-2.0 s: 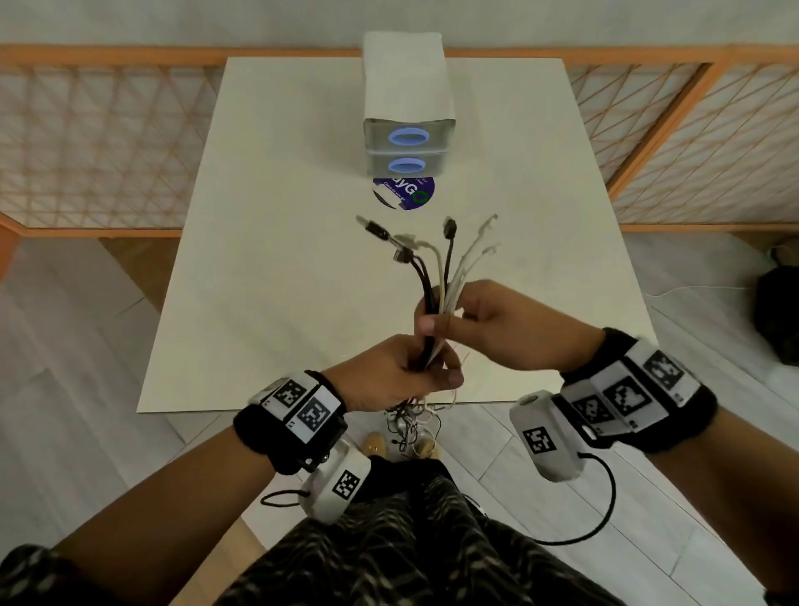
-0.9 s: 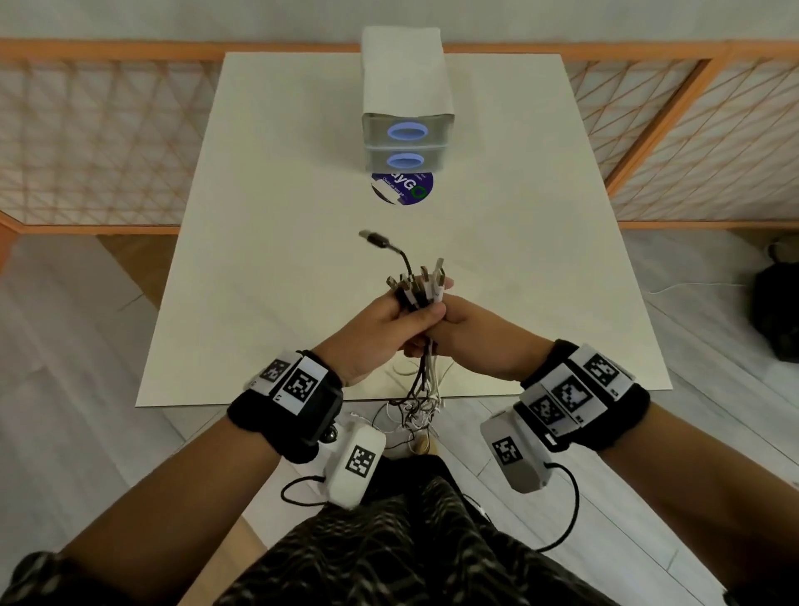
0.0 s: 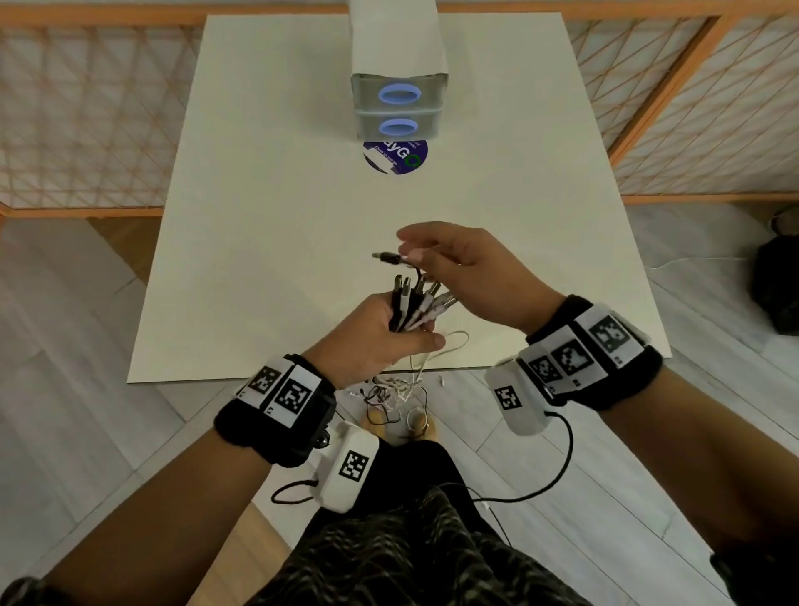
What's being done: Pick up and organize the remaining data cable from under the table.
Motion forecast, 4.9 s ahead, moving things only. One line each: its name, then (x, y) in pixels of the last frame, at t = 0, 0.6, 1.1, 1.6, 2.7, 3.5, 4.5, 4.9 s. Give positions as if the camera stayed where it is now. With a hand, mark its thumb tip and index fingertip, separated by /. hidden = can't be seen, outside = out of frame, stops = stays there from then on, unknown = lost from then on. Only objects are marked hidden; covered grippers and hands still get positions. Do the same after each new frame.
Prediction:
bundle of black and white data cables: (408, 319) (390, 368) (400, 371) (398, 381) (446, 414) (431, 389) (425, 409) (417, 433)
single white data cable: hidden hidden hidden hidden hidden hidden (439, 436) (454, 472)
left hand: (441, 337)/(424, 333) (417, 392)/(416, 379) (424, 354)/(416, 379) (430, 384)/(435, 376) (475, 419)/(456, 418) (445, 390)/(438, 404) (445, 418)/(427, 419) (437, 434)/(428, 451)
right hand: (410, 250)/(398, 234) (389, 306)/(384, 283) (428, 333)/(426, 326) (419, 348)/(408, 330) (456, 440)/(452, 440) (428, 426)/(426, 425) (447, 441)/(443, 440) (466, 470)/(464, 469)

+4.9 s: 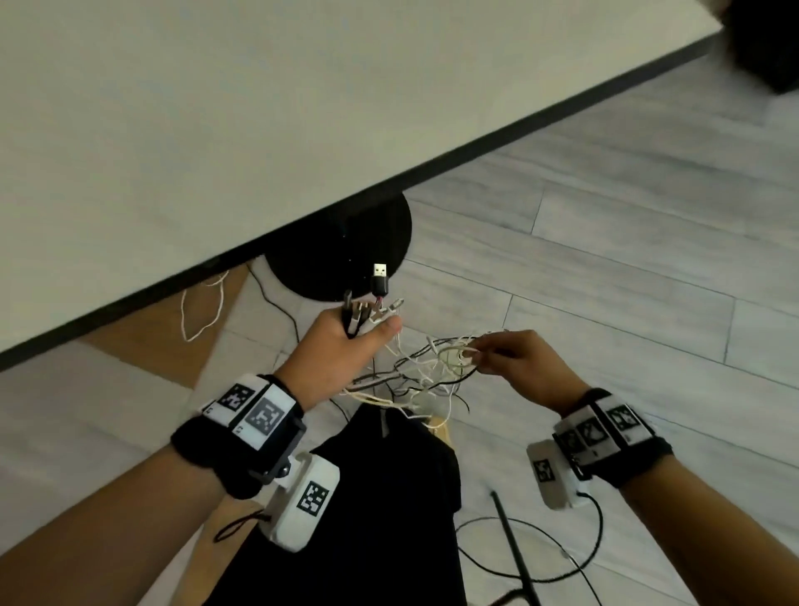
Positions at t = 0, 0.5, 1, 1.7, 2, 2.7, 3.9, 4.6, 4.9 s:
bundle of black and white data cables: (365, 325) (304, 317) (242, 366) hidden hidden outside hidden hidden hidden
single white data cable: (454, 369) (478, 406) hidden hidden outside hidden hidden hidden hidden
left hand: (398, 317)/(389, 344) (357, 303)/(333, 342) (301, 334)/(291, 383) unknown
right hand: (470, 359)/(464, 358) (529, 368)/(522, 379) unknown

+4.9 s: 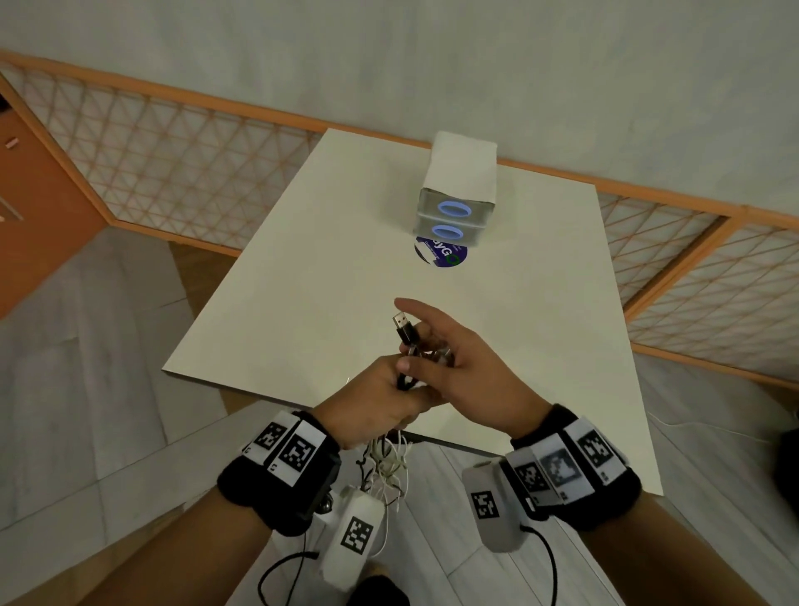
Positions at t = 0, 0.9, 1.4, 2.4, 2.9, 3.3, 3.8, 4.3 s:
bundle of black and white data cables: (407, 377) (402, 361) (413, 366) (403, 354) (429, 323) (446, 319) (450, 316) (436, 310)
left hand: (449, 389)/(446, 391) (437, 351)/(428, 365) (446, 366)/(447, 371) (434, 356)/(426, 357) (460, 327)/(455, 334) (473, 325)/(465, 329) (479, 328)/(468, 326) (467, 328)/(464, 283)
right hand: (401, 361)/(394, 303) (426, 312)/(421, 312) (439, 326)/(429, 323) (430, 317)/(418, 319) (480, 318)/(469, 310) (480, 293)/(469, 268) (472, 281)/(452, 260) (458, 283)/(475, 235)

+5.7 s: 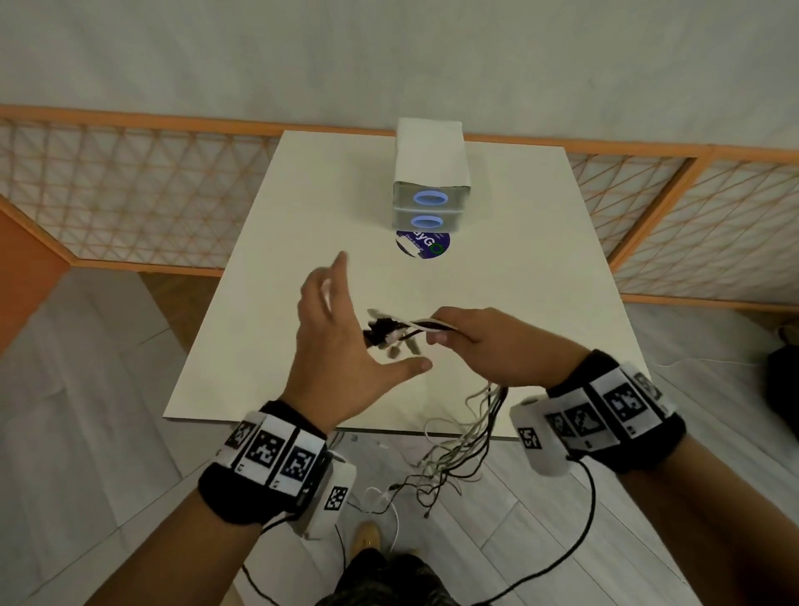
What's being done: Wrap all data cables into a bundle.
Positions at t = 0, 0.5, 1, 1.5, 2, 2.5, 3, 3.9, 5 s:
bundle of black and white data cables: (431, 329) (420, 306) (395, 305) (426, 290) (405, 283) (374, 259) (399, 296) (400, 287) (377, 274)
left hand: (431, 360)/(349, 253) (414, 298)/(434, 309) (411, 291)/(393, 214) (433, 284)/(415, 295) (392, 267)/(378, 265) (347, 224)/(337, 226) (394, 268)/(382, 269) (399, 249)/(386, 251) (360, 224)/(358, 224)
right hand: (432, 330)/(430, 341) (437, 309)/(431, 306) (427, 346)/(422, 347) (443, 349)/(453, 343) (440, 392)/(460, 359) (481, 451)/(481, 447) (445, 316)/(461, 299) (444, 513)/(419, 449) (454, 512)/(443, 486)

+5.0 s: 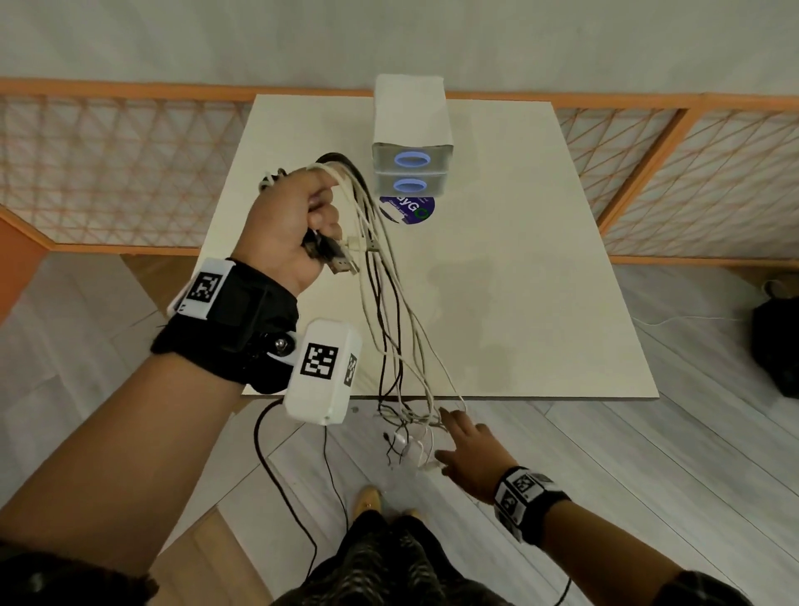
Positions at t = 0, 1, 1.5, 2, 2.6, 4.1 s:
bundle of black and white data cables: (356, 237) (367, 314) (372, 293) (386, 278) (351, 304) (370, 326)
left hand: (331, 182)/(327, 180) (373, 307)/(398, 290) (383, 297)/(408, 307) (412, 309)/(420, 344) (314, 304)/(303, 241) (393, 328)/(414, 318)
right hand: (445, 470)/(434, 447) (425, 301)/(438, 267) (392, 281)/(385, 277) (395, 256)/(377, 231) (402, 312)/(388, 310) (393, 313)/(386, 308)

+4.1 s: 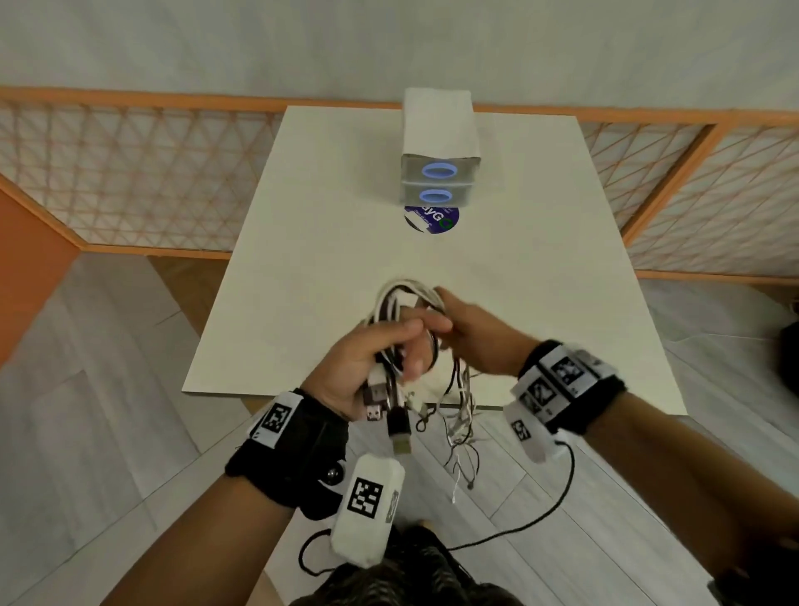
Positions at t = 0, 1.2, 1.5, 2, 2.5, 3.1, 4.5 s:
bundle of black and white data cables: (406, 331) (402, 357) (391, 326) (389, 328) (405, 350) (407, 319) (402, 347)
left hand: (434, 334)/(455, 325) (387, 328)/(383, 353) (375, 284)/(375, 309) (366, 291)/(364, 314) (385, 322)/(379, 344) (402, 270)/(394, 290) (415, 310)/(446, 312)
right hand: (424, 320)/(417, 314) (452, 321)/(455, 319) (460, 359)/(471, 360) (461, 362)/(460, 374) (468, 312)/(459, 310) (399, 399)/(427, 402) (417, 358)/(411, 342)

